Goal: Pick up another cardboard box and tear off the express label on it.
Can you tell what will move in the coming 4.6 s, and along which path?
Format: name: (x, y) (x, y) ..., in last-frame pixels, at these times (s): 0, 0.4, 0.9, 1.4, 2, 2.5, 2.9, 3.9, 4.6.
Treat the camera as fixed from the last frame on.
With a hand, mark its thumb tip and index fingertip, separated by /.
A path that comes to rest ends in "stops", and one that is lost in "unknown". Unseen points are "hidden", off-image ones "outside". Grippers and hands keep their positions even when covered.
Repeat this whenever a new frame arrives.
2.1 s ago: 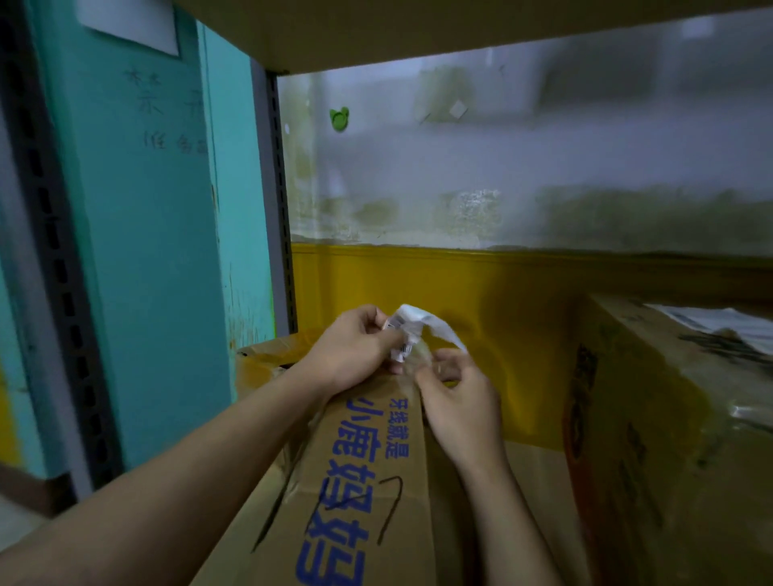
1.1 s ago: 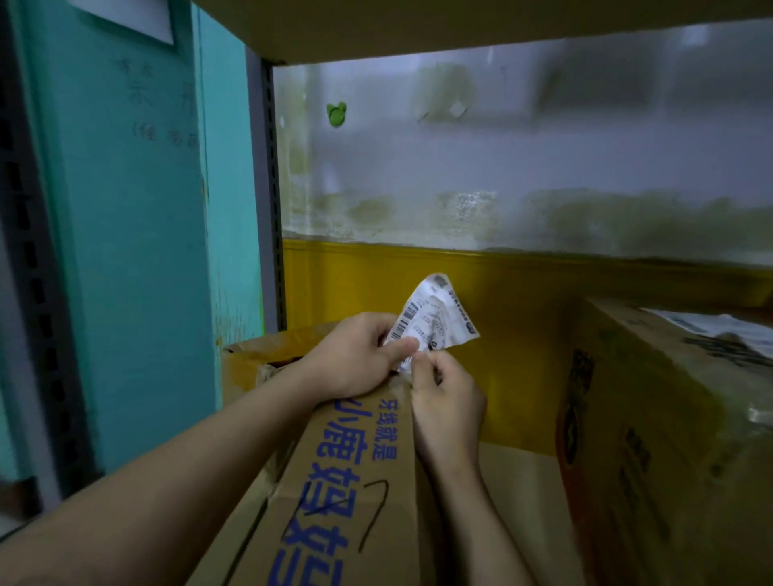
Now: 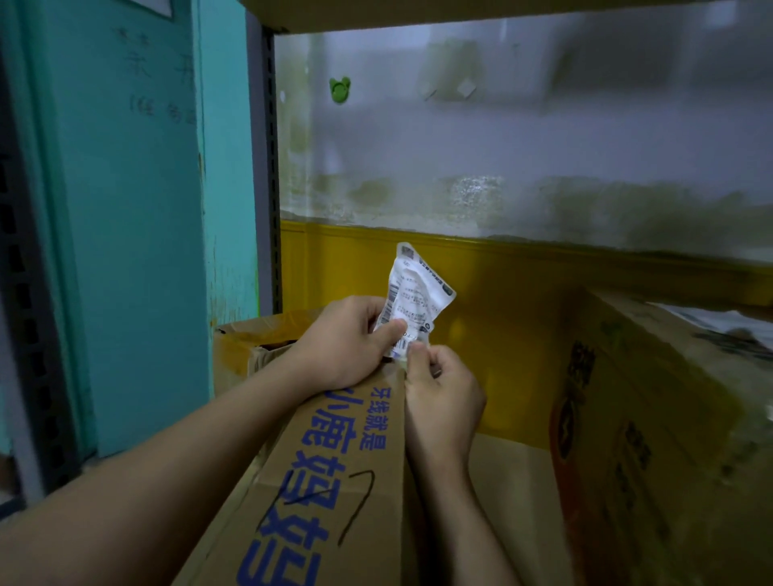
cardboard box with blue lettering: (320, 489) (316, 490) (320, 488) (318, 488) (300, 496) (308, 514) (385, 536) (406, 542) (405, 541)
white barcode shipping label: (413, 300) (412, 296) (405, 293) (401, 290) (378, 262) (344, 281) (316, 292) (305, 285) (302, 296)
left hand: (404, 316)/(413, 329) (404, 313)/(412, 314) (394, 304)/(402, 308) (394, 299)/(396, 313) (370, 278)/(374, 300) (348, 298)/(361, 313) (329, 302)/(346, 317) (316, 299)/(336, 313) (315, 307)/(336, 316)
right hand: (419, 341)/(411, 375) (421, 341)/(411, 374) (426, 343)/(416, 373) (429, 341)/(418, 373) (444, 345)/(434, 372) (428, 330)/(423, 359) (385, 322)/(394, 349) (414, 333)/(391, 349) (333, 387)/(334, 356)

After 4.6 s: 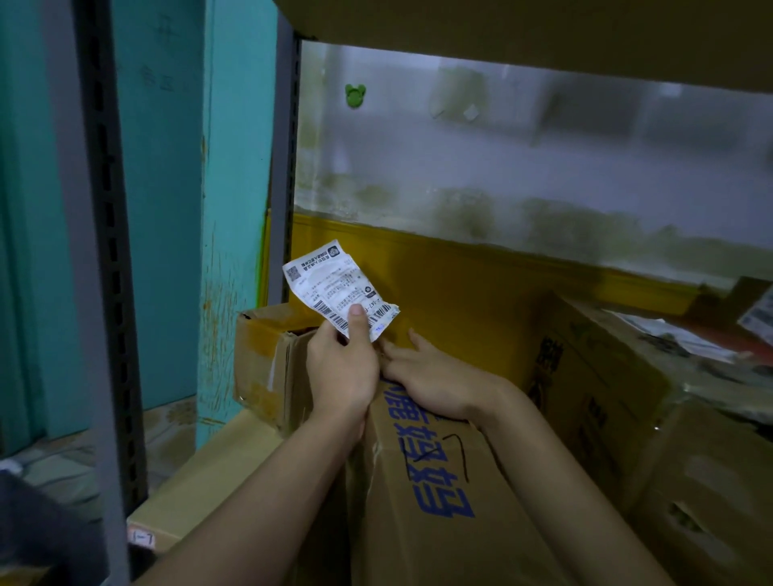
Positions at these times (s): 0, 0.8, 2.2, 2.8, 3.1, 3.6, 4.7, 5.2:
cardboard box with blue lettering: (435, 483) (424, 461) (425, 538) (360, 553) (368, 573) (456, 458) (416, 342) (412, 353)
white barcode shipping label: (339, 291) (419, 289) hidden hidden hidden (453, 444) stops
left hand: (351, 301)/(364, 309) (413, 306)/(415, 318) (503, 486)/(436, 388) (341, 395)/(328, 410) (303, 501)/(341, 487) outside/(439, 331) (395, 236)/(376, 282) (426, 277)/(378, 223)
right hand: (367, 369)/(358, 343) (445, 232)/(449, 245) (467, 406)/(451, 417) (369, 404)/(422, 352) (368, 450)/(388, 400) (525, 374)/(500, 398) (425, 289)/(417, 250) (438, 317)/(412, 261)

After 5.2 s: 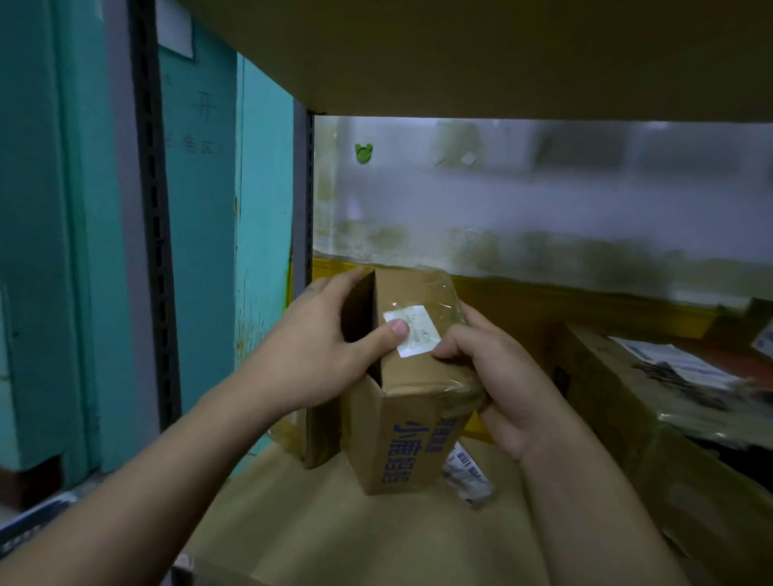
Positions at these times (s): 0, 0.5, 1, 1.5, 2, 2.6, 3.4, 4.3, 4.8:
cardboard box with blue lettering: (408, 389) (401, 389) (396, 383) (395, 386) (407, 404) (425, 425) (430, 419) (426, 431) (427, 420)
left hand: (415, 322)/(378, 273) (414, 354)/(401, 302) (417, 318)/(401, 290) (400, 303)/(407, 302) (414, 285)/(409, 292) (424, 288)/(420, 299) (444, 276)/(441, 290) (440, 313)/(438, 316) (423, 312)/(429, 314)
right hand: (431, 355)/(407, 306) (418, 360)/(403, 303) (420, 310)/(450, 264) (424, 309)/(443, 269) (451, 300)/(434, 290) (449, 295)/(431, 313) (446, 311)/(440, 321) (448, 282)/(463, 320) (461, 274)/(467, 312)

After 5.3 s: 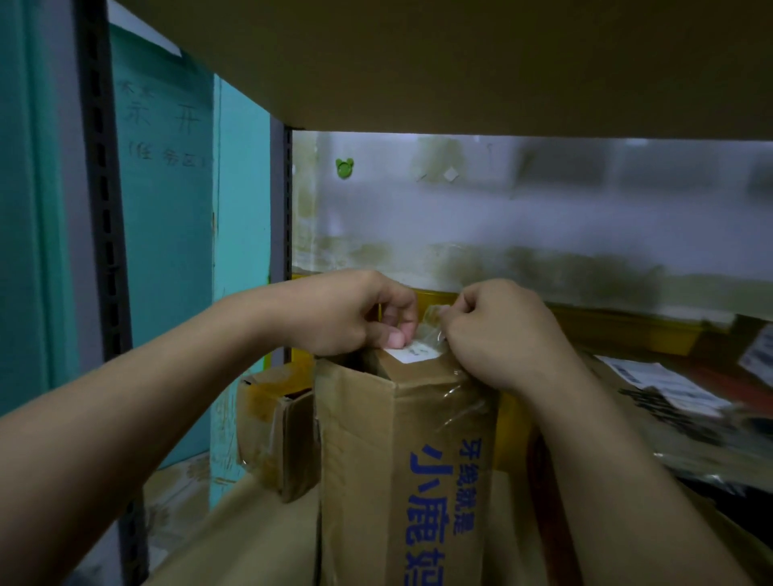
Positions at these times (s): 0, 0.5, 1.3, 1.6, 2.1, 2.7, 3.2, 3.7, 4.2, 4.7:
cardboard box with blue lettering: (405, 462) (401, 464) (397, 459) (397, 464) (399, 470) (393, 464) (389, 464) (393, 467) (402, 462) (401, 469)
left hand: (408, 342)/(411, 345) (388, 335)/(397, 341) (428, 349)/(446, 348) (427, 346)/(451, 354) (418, 345)/(444, 353) (383, 336)/(445, 335) (400, 331)/(430, 329) (410, 333)/(443, 350) (409, 340)/(450, 352) (409, 339)/(450, 311)
right hand: (439, 305)/(453, 335) (451, 304)/(455, 337) (469, 298)/(466, 338) (472, 298)/(469, 330) (481, 296)/(481, 313) (443, 274)/(452, 341) (428, 328)/(451, 350) (447, 342)/(468, 356) (481, 264)/(479, 299) (412, 332)/(454, 347)

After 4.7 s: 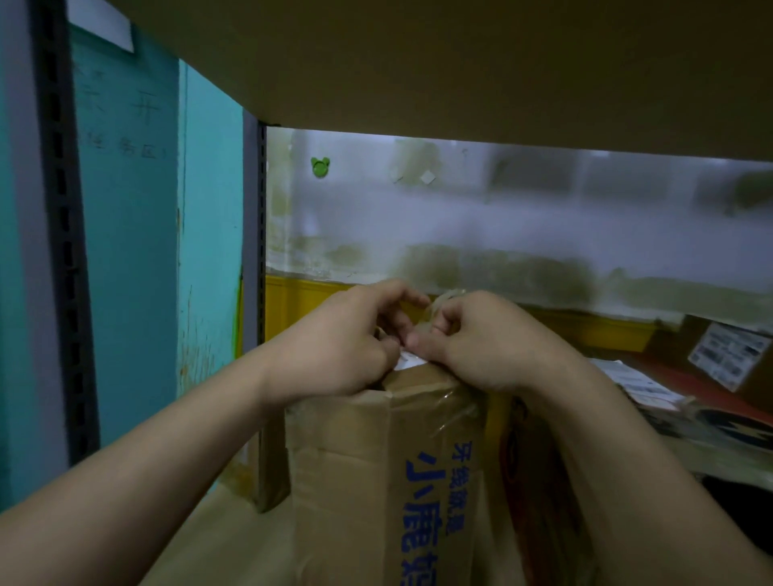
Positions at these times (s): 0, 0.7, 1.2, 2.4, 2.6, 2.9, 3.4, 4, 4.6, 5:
cardboard box with blue lettering: (386, 474) (374, 452) (380, 459) (386, 460) (386, 458) (392, 463) (388, 457) (391, 470) (392, 471) (383, 462)
left hand: (393, 342)/(433, 314) (368, 329)/(409, 333) (384, 330)/(411, 342) (378, 329)/(402, 342) (382, 328)/(409, 341) (389, 340)/(413, 346) (381, 335)/(414, 338) (386, 336)/(412, 345) (389, 337)/(408, 345) (374, 335)/(405, 341)
right hand: (396, 335)/(437, 350) (426, 323)/(446, 349) (427, 336)/(446, 348) (389, 335)/(394, 316) (421, 325)/(409, 319) (440, 328)/(422, 335) (440, 333)/(425, 341) (438, 338)/(412, 341) (417, 335)/(433, 348) (407, 331)/(418, 349)

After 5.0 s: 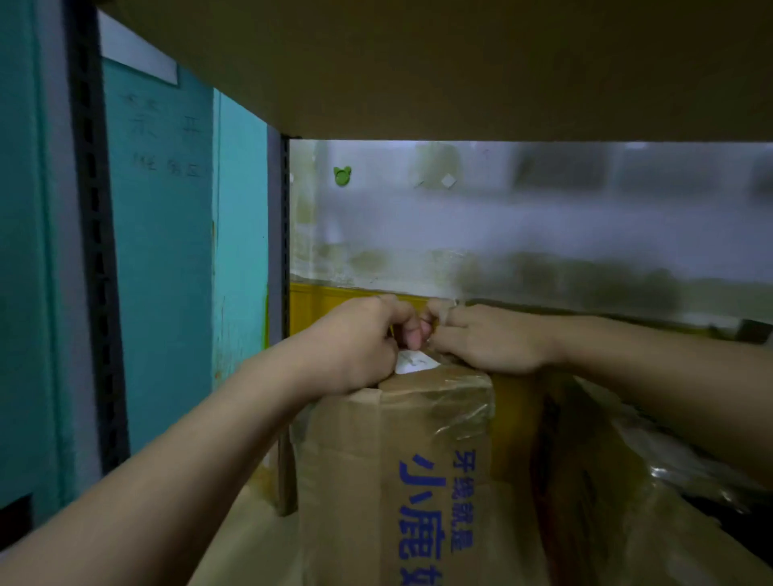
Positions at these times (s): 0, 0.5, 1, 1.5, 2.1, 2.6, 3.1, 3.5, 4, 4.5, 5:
cardboard box with blue lettering: (394, 471) (399, 451) (406, 458) (403, 461) (389, 443) (396, 440) (393, 462) (388, 455) (400, 456) (405, 451) (402, 444)
left hand: (385, 341)/(417, 347) (387, 338)/(420, 348) (395, 345)/(423, 355) (396, 346)/(422, 355) (390, 335)/(427, 339) (422, 345)/(429, 350) (424, 347)/(427, 351) (411, 345)/(412, 348) (397, 346)/(412, 351) (422, 361)/(424, 355) (434, 359)/(425, 361)
right hand: (421, 337)/(432, 355) (419, 330)/(422, 339) (421, 332)/(422, 339) (419, 333)/(425, 343) (421, 326)/(424, 337) (421, 328)/(426, 337) (422, 332)/(430, 341) stops

